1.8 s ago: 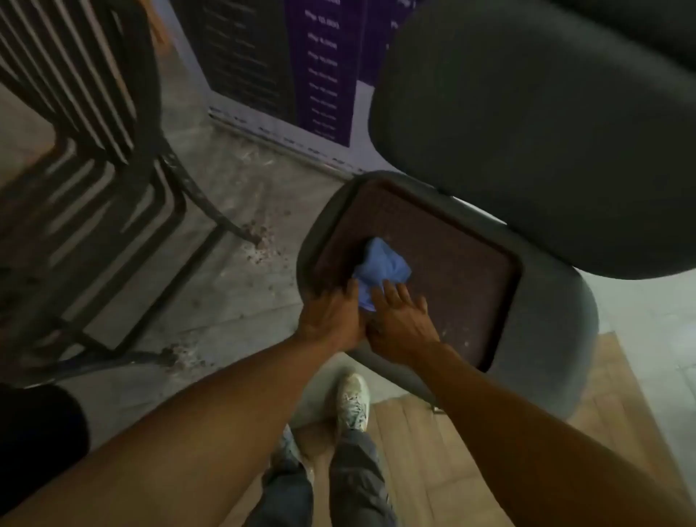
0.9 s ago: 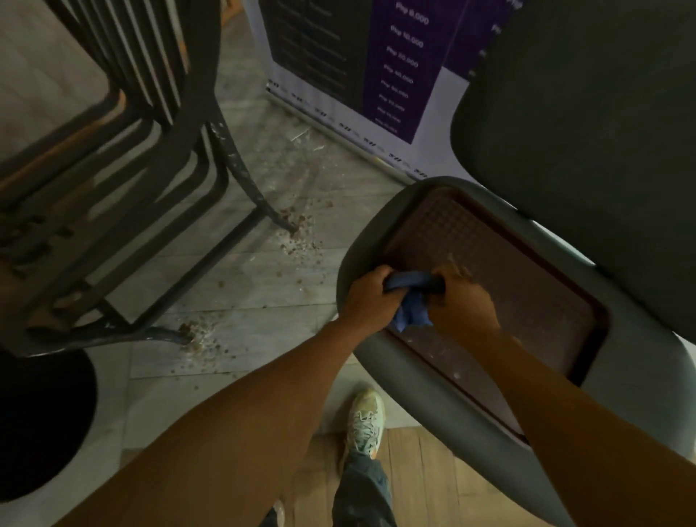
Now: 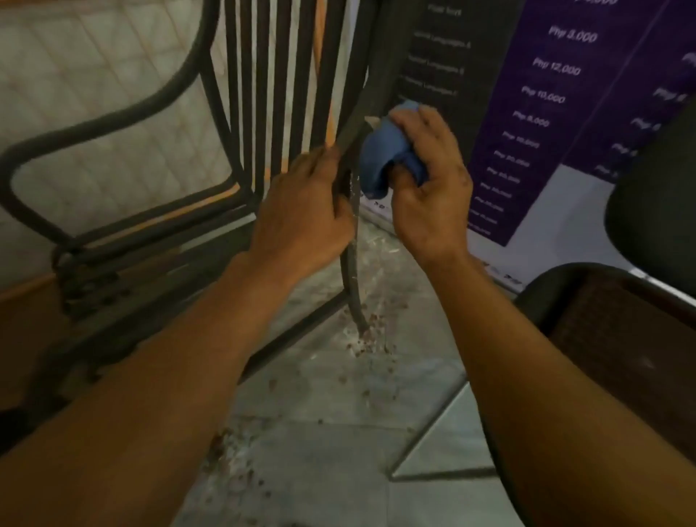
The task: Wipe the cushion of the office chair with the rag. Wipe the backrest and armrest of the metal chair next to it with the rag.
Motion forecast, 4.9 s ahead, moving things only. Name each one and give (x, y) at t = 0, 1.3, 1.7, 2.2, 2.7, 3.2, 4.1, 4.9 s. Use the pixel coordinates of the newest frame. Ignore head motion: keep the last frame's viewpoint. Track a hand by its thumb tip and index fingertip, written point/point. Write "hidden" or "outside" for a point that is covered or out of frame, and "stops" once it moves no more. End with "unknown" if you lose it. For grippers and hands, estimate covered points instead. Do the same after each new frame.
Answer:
blue rag: (389, 152) (354, 218) (351, 211) (352, 271) (351, 185) (353, 298) (360, 315) (362, 328)
left hand: (344, 193)/(340, 145) (332, 233)/(319, 179) (328, 232)/(319, 180) (324, 232)/(320, 181) (330, 227)/(320, 179) (328, 235)/(318, 184) (351, 316)/(357, 285) (344, 320)/(356, 287)
right hand: (395, 168)/(401, 116) (356, 227)/(368, 199) (350, 230)/(360, 203) (380, 265)/(393, 250) (353, 208)/(360, 180) (354, 300)/(361, 284) (364, 309)/(356, 318) (360, 329)/(364, 318)

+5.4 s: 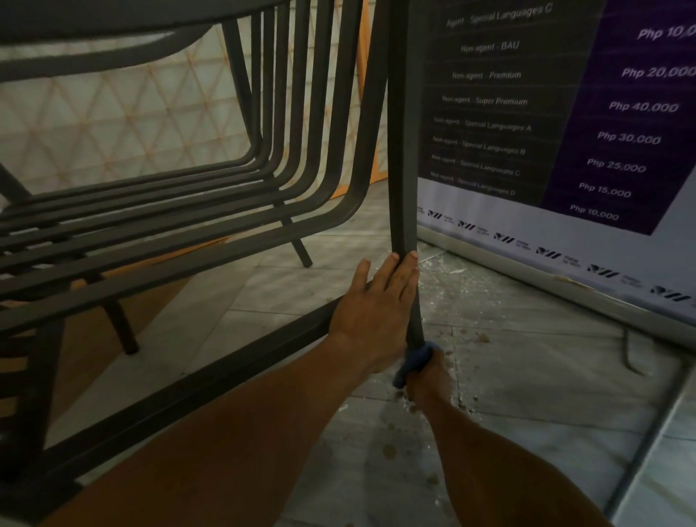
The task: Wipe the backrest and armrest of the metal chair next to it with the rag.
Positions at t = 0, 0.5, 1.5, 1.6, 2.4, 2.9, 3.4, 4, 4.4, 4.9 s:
blue rag: (414, 363) (425, 317) outside outside hidden outside outside outside outside outside
left hand: (403, 315)/(416, 258) (413, 313)/(419, 255) (406, 35)/outside (342, 26)/outside unknown
right hand: (416, 354)/(408, 353) (419, 322)/(412, 322) outside outside unknown

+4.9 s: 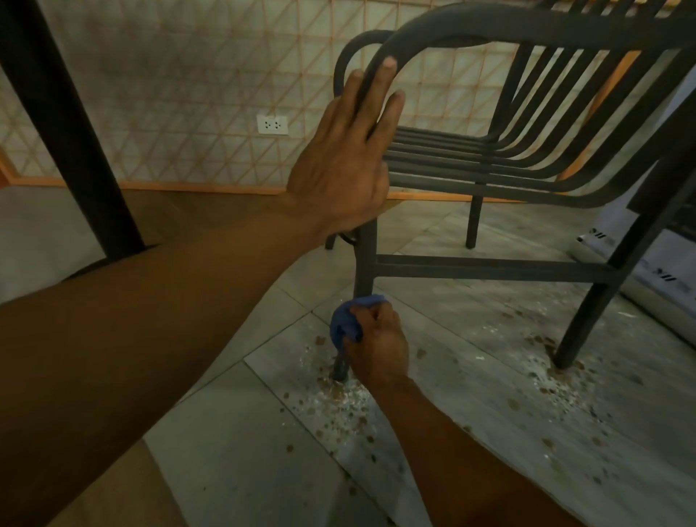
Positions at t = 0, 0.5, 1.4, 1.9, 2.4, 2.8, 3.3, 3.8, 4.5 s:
blue rag: (351, 321) (345, 334) (348, 338) (334, 372) (349, 337) (339, 375) (367, 308) (381, 259) (404, 216)
left hand: (378, 156)/(391, 89) (371, 150)/(391, 84) (374, 243)/(388, 202) (376, 258)/(388, 218) (376, 266)/(386, 228) (374, 267)/(384, 231) (368, 271)/(383, 232) (374, 261)/(381, 218) (408, 220)/(404, 219)
right hand: (348, 327)/(351, 304) (344, 342)/(351, 327) (344, 351)/(353, 335) (341, 373)/(342, 361) (344, 347)/(353, 333) (345, 379)/(349, 366) (356, 311)/(362, 303) (365, 280)/(369, 269) (405, 228)/(423, 184)

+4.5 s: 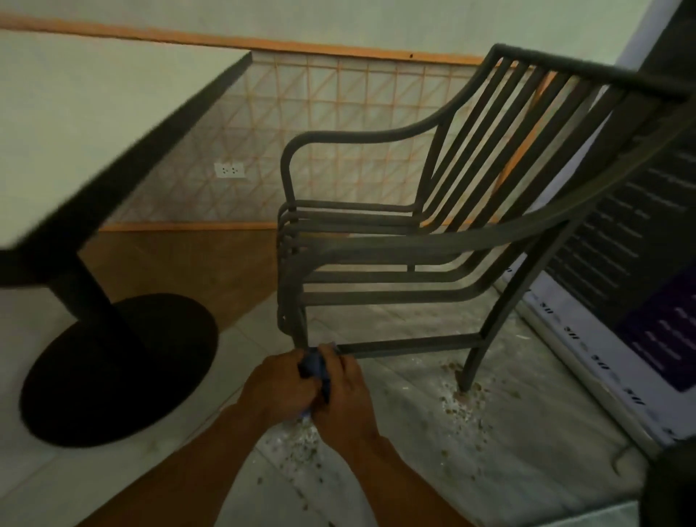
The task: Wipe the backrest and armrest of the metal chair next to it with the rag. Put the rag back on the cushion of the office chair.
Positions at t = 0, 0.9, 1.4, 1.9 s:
blue rag: (313, 373) (448, 25) outside outside
left hand: (315, 378)/(317, 365) (369, 42)/outside outside outside
right hand: (311, 387)/(326, 347) outside/(515, 3) outside outside

